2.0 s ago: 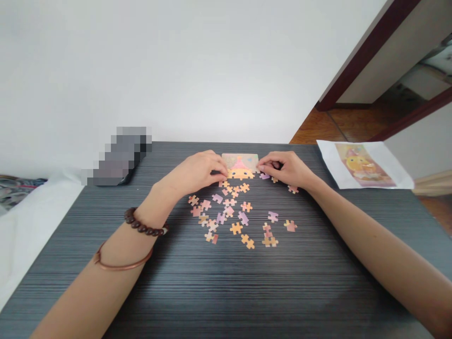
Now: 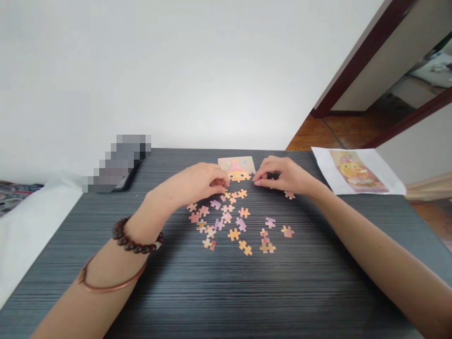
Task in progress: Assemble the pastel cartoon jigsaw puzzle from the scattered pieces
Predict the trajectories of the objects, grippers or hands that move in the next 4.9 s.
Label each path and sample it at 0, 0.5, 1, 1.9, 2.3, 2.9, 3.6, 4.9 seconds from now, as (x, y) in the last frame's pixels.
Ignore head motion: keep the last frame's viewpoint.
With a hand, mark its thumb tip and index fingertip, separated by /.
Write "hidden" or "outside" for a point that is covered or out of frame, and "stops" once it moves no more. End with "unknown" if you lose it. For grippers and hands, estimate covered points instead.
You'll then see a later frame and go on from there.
pale yellow puzzle piece: hidden hidden hidden hidden hidden hidden (228, 200) (224, 182)
left hand: (222, 187)/(224, 191) (223, 196)/(223, 198) (227, 181)/(222, 161) (225, 198)/(222, 162) (224, 204)/(221, 161) (227, 202)/(225, 195) (229, 204)/(225, 199) (218, 184)/(221, 182)
right hand: (256, 183)/(255, 183) (245, 197)/(242, 195) (252, 180)/(248, 181) (247, 189)/(245, 190) (244, 191)/(245, 191) (244, 195)/(246, 197) (243, 198)/(241, 199) (239, 199)/(230, 185)

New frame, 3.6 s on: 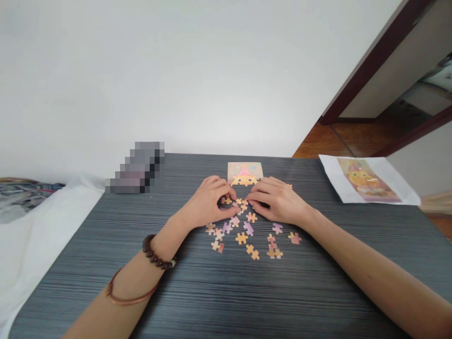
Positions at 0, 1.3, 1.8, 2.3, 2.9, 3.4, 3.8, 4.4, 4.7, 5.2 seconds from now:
pale yellow puzzle piece: (236, 203) (232, 186) (233, 186) (233, 186) (232, 186) (232, 187) (235, 204) stops
yellow-orange puzzle piece: hidden hidden hidden hidden hidden (217, 189) (219, 190) (222, 190) (223, 194) (230, 187)
left hand: (237, 208)/(233, 203) (226, 188)/(230, 186) (226, 188)/(230, 186) (227, 188)/(231, 186) (228, 187)/(231, 184) (227, 190)/(227, 192) (232, 198)/(233, 198) (219, 192)/(225, 187) (220, 192)/(224, 184) (229, 188)/(228, 187)
right hand: (250, 202)/(248, 203) (247, 203)/(238, 190) (247, 203)/(239, 189) (247, 203)/(235, 192) (245, 204)/(235, 191) (247, 202)/(238, 185) (249, 199)/(242, 190) (250, 201)/(240, 194) (250, 198)/(241, 190) (249, 199)/(240, 188)

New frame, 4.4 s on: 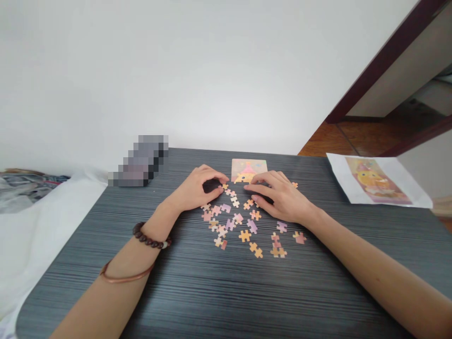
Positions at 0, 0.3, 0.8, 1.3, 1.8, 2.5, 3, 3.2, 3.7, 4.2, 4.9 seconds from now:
yellow-orange puzzle piece: (225, 186) (227, 190) (234, 183) (238, 182) (237, 182) (237, 183) (238, 183) (237, 182) hidden hidden hidden
orange puzzle piece: hidden hidden hidden hidden hidden hidden (259, 200) (259, 200) (258, 199) (262, 186) (260, 190)
left hand: (223, 188)/(228, 183) (224, 188)/(227, 180) (232, 184)/(232, 183) (234, 185)/(234, 183) (235, 184)/(235, 182) (234, 183)/(237, 179) (235, 184)/(236, 184) (233, 184)/(233, 186) (242, 198)/(249, 188) (240, 193)/(243, 183) (237, 189)/(241, 183)
right hand: (254, 198)/(244, 191) (254, 195)/(245, 187) (253, 196)/(244, 185) (252, 196)/(244, 185) (253, 196)/(245, 184) (252, 196)/(244, 184) (264, 185)/(255, 184) (271, 181)/(264, 182) (262, 199)/(258, 196) (267, 188)/(265, 187) (263, 193)/(263, 190)

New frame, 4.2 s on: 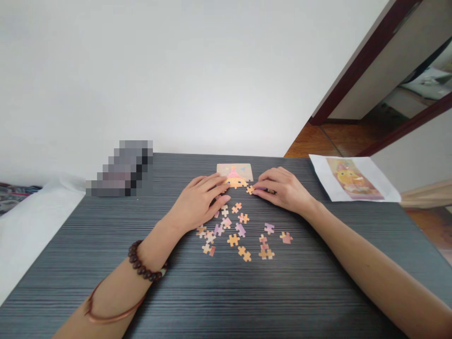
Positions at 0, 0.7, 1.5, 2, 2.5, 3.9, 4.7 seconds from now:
pale yellow puzzle piece: (225, 211) (225, 211) (225, 211) (225, 210) (233, 210) (233, 202) (236, 201)
left hand: (228, 197)/(232, 187) (225, 193)/(230, 187) (210, 184)/(221, 186) (224, 209)/(229, 207) (228, 208)/(231, 209) (229, 199)/(229, 201) (233, 201)/(233, 203)
right hand: (255, 192)/(253, 191) (251, 196)/(251, 193) (252, 194)/(251, 193) (252, 194)/(251, 193) (252, 194)/(251, 192) (246, 203)/(241, 202) (243, 206)/(239, 205)

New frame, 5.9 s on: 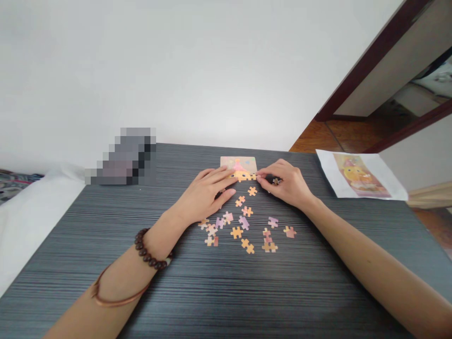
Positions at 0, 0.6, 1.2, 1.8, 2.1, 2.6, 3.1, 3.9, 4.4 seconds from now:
pink puzzle piece: hidden hidden hidden (296, 192) (296, 192) (296, 192) (287, 198) (274, 199) (273, 199)
left hand: (233, 191)/(239, 180) (233, 190)/(239, 180) (216, 176)/(226, 176) (215, 186)/(220, 195) (217, 186)/(221, 197) (222, 195)/(222, 195) (227, 190)/(231, 181) (249, 201)/(256, 189) (249, 204)/(254, 201)
right hand: (261, 177)/(256, 178) (261, 181)/(259, 179) (263, 173)/(260, 177) (297, 140)/(280, 161) (291, 143)/(283, 158) (284, 181)/(281, 178) (284, 200)/(285, 196) (276, 188)/(273, 189) (274, 202)/(272, 201)

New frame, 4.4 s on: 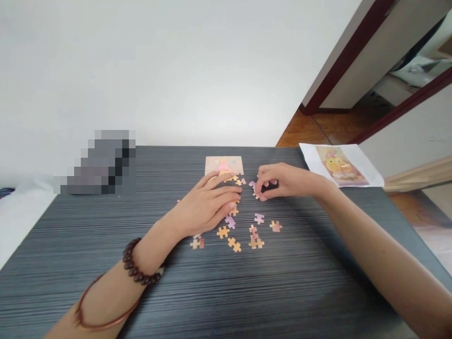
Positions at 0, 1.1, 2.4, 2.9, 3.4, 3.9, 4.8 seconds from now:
left hand: (233, 204)/(240, 200) (231, 199)/(237, 189) (231, 198)/(238, 190) (230, 198)/(237, 188) (219, 187)/(231, 179) (205, 176)/(216, 172) (207, 178)/(213, 175)
right hand: (259, 199)/(257, 198) (258, 185)/(246, 186) (244, 180)/(240, 179) (244, 179)/(238, 180) (244, 181)/(238, 183) (244, 181)/(238, 181) (242, 175)/(239, 177)

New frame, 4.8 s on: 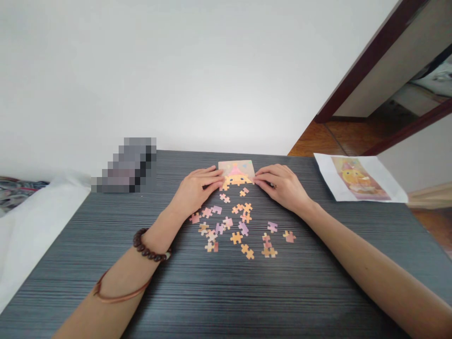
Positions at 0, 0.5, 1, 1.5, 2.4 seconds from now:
lilac puzzle piece: (272, 227) (272, 227) (272, 227) (272, 227) (266, 198)
left hand: (222, 183)/(227, 180) (220, 182)/(222, 178) (225, 201)/(228, 200) (231, 217)/(235, 215) (233, 224)/(243, 216)
right hand: (257, 181)/(253, 183) (259, 185)/(252, 187) (263, 191)/(253, 191) (267, 209)/(257, 202) (272, 207)/(264, 199)

